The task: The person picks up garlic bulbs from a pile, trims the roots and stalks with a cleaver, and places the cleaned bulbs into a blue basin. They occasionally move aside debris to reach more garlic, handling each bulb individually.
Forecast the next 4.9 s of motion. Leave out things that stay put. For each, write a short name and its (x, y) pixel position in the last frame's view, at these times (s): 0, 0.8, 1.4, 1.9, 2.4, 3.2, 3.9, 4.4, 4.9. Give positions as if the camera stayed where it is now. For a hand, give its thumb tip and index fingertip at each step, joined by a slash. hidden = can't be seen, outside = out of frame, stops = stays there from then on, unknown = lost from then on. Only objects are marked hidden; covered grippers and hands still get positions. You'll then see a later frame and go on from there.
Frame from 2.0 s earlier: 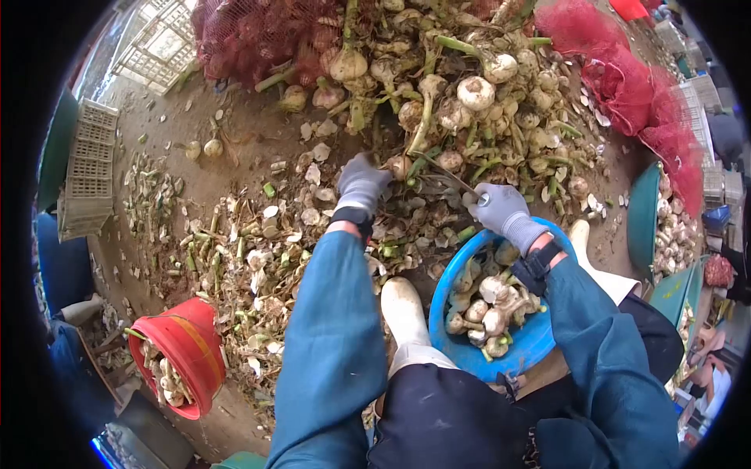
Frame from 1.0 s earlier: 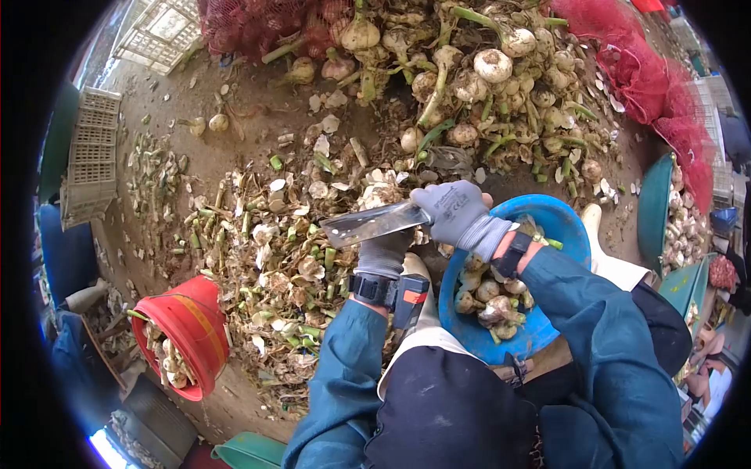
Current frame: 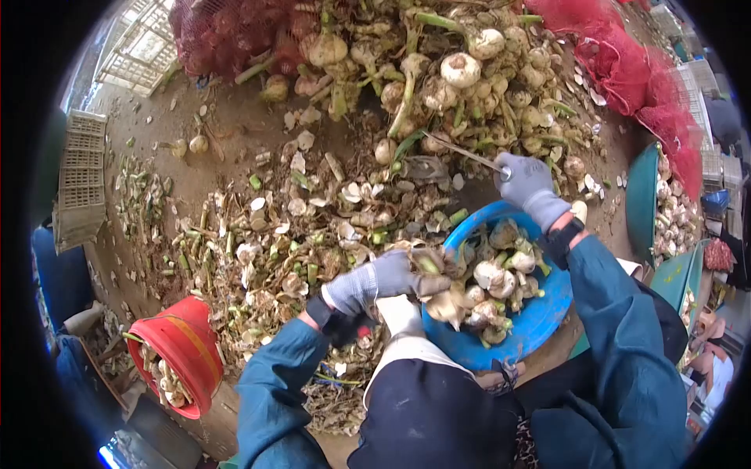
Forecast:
steel cleaver: (464, 152) (362, 196) (363, 241) (346, 239) (503, 158) (386, 193) (430, 125) (366, 164) (549, 95)
small garlic bulb: (385, 150) (353, 231) (339, 227) (346, 214) (477, 279) hidden hidden hidden hidden
small long-stalked garlic bulb: (414, 66) (414, 66) (414, 66) (414, 66) (414, 66) (379, 203) (422, 196) (363, 218) (521, 262)
left hand: (428, 270)/(436, 255) (349, 213)/(353, 210) (325, 215)/(340, 199) (389, 227)/(381, 216) (424, 169)/(412, 160) (400, 214)/(384, 199) (422, 222)/(401, 181) (337, 209)/(357, 190) (359, 216)/(383, 213)
right hand: (497, 174)/(499, 170) (415, 206)/(411, 199) (417, 240)/(410, 228) (393, 226)/(387, 213) (499, 172)/(502, 166) (429, 212)/(428, 202) (426, 174)/(426, 181) (405, 191)/(396, 183) (566, 164)/(563, 156)

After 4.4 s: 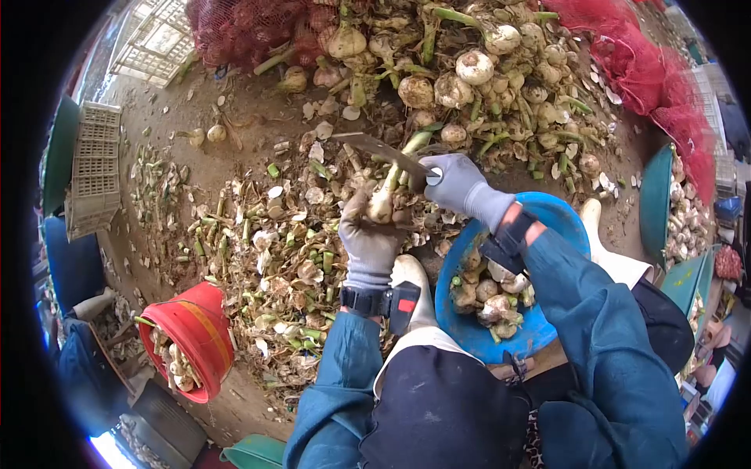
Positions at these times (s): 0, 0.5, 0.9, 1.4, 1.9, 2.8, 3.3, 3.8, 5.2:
steel cleaver: (385, 154) (563, 91) (736, 247) hidden (675, 167) (604, 170) (601, 181) (595, 172) (577, 172)
small long-stalked garlic bulb: (380, 208) (534, 257) (534, 257) (534, 257) (534, 257) (534, 257) (534, 257) (534, 257) hidden
large garlic bulb: hidden hidden hidden hidden (649, 159) (582, 161) (611, 179) (603, 182) hidden
left hand: (355, 196)/(375, 179) (378, 202)/(400, 201) unknown
right hand: (422, 181)/(414, 173) (579, 159)/(578, 151) (703, 276)/(701, 261) (740, 302)/(742, 295) (674, 187)/(669, 178) (613, 197)/(611, 193) (610, 203)/(606, 201) (606, 201)/(602, 195) (585, 203)/(578, 200)

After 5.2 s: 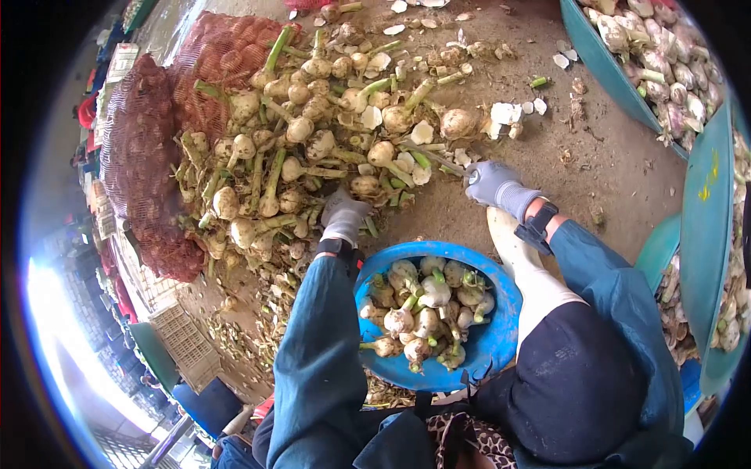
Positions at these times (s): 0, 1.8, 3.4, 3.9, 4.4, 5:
steel cleaver: (437, 158) (484, 99) (419, 200) (405, 202) (475, 170) (424, 170)
green-stalked garlic bulb: (380, 154) (465, 172) (458, 279) (458, 279) hidden hidden
dirty garlic bulb: (366, 188) hidden (382, 191) (396, 190) (454, 301) hidden
pale garlic bulb with stalk: (299, 129) (299, 129) (299, 129) (299, 129) (280, 136) (416, 214)
left hand: (366, 204)/(343, 191) (408, 173)/(393, 147) (398, 200)/(391, 192) (413, 196)/(411, 186) (325, 133)/(290, 134) (406, 188)/(409, 184)
right hand: (470, 188)/(467, 185) (470, 154)/(459, 157) (465, 194)/(464, 189) (452, 195)/(449, 184) (488, 184)/(488, 179) (457, 181)/(453, 174)

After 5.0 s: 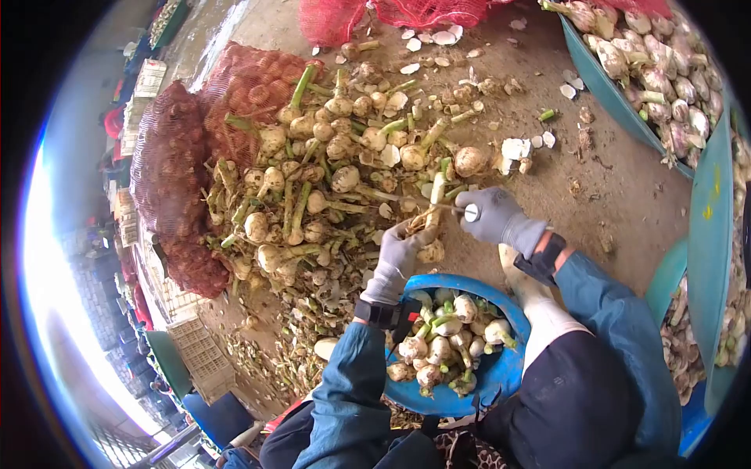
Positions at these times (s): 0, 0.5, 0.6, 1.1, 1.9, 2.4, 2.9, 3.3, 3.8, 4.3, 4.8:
steel cleaver: (437, 206) (414, 242) (406, 242) (489, 200) (452, 201) (456, 200) (411, 240) (429, 235) (427, 232) (427, 203) (502, 172)
pale garlic bulb with stalk: (429, 247) (403, 221) (407, 220) (471, 316) hidden hidden hidden hidden hidden hidden hidden
mottled garlic bulb: (345, 178) (345, 178) (345, 178) (345, 178) (380, 238) (393, 224) (411, 219) (418, 229) (408, 248) (442, 303) (462, 355)
left hand: (420, 223)/(423, 220) (423, 233)/(427, 225) (431, 230)/(431, 221) (467, 279)/(463, 277) (386, 221)/(376, 208) (369, 211)/(387, 206) (414, 222)/(423, 215) (411, 237)/(423, 228) (399, 246)/(411, 241) (432, 267)/(437, 262) (431, 178)/(412, 152)
right hand: (467, 217)/(464, 210) (458, 232)/(459, 224) (451, 232)/(451, 224) (500, 213)/(498, 207) (483, 220)/(482, 212) (493, 220)/(492, 215) (456, 232)/(453, 222) (464, 229)/(463, 219) (471, 228)/(467, 220) (470, 216)/(473, 209) (513, 205)/(516, 201)

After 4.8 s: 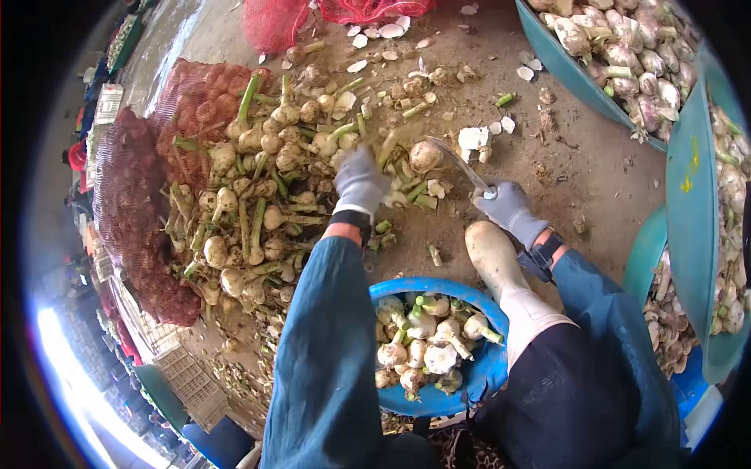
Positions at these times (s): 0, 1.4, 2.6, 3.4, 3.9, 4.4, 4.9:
steel cleaver: (460, 164) (389, 242) (464, 130) (432, 205) (417, 181) (398, 153) (427, 183)
yellowish garlic bulb with stalk: (373, 170) (385, 220) (458, 328) (458, 328) hidden hidden hidden
large pinkish garlic bulb: (426, 156) (426, 156) (426, 156) (384, 204) (389, 237) (399, 238) (384, 358)
left hand: (385, 178)/(364, 154) (409, 228)/(408, 217) (407, 292)/(403, 265) (405, 222)/(388, 201) (410, 243)/(392, 220) (375, 220)/(389, 211) (294, 277)/(278, 270)
right hand: (475, 197)/(478, 192) (431, 228)/(428, 217) (472, 168)/(473, 164) (442, 217)/(441, 209) (452, 203)/(453, 196) (413, 206)/(408, 199) (453, 208)/(453, 198)

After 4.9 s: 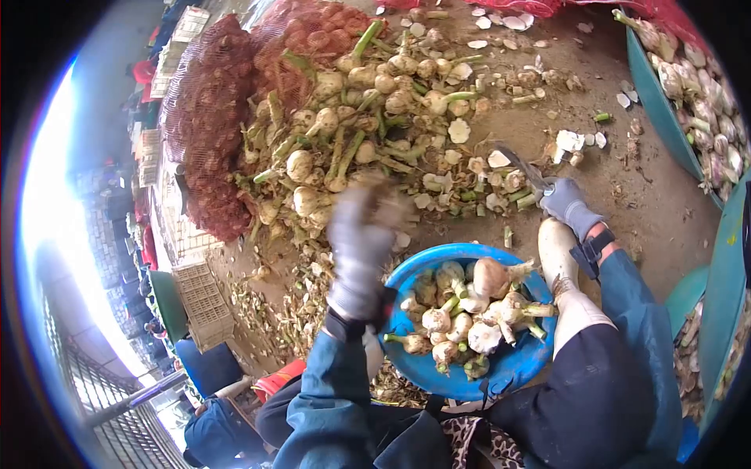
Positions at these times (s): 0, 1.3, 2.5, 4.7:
steel cleaver: (521, 168) (466, 215) (522, 171) (533, 152)
round garlic bulb: (300, 165) (452, 197) hidden hidden
tan garlic bulb: hidden hidden (313, 185) (516, 300)
left hand: (395, 203)/(377, 193) (479, 213)/(473, 201) (334, 226)/(312, 204) (483, 263)/(484, 235)
right hand: (539, 197)/(539, 189) (507, 214)/(511, 203) (538, 207)/(540, 197) (554, 188)/(555, 181)

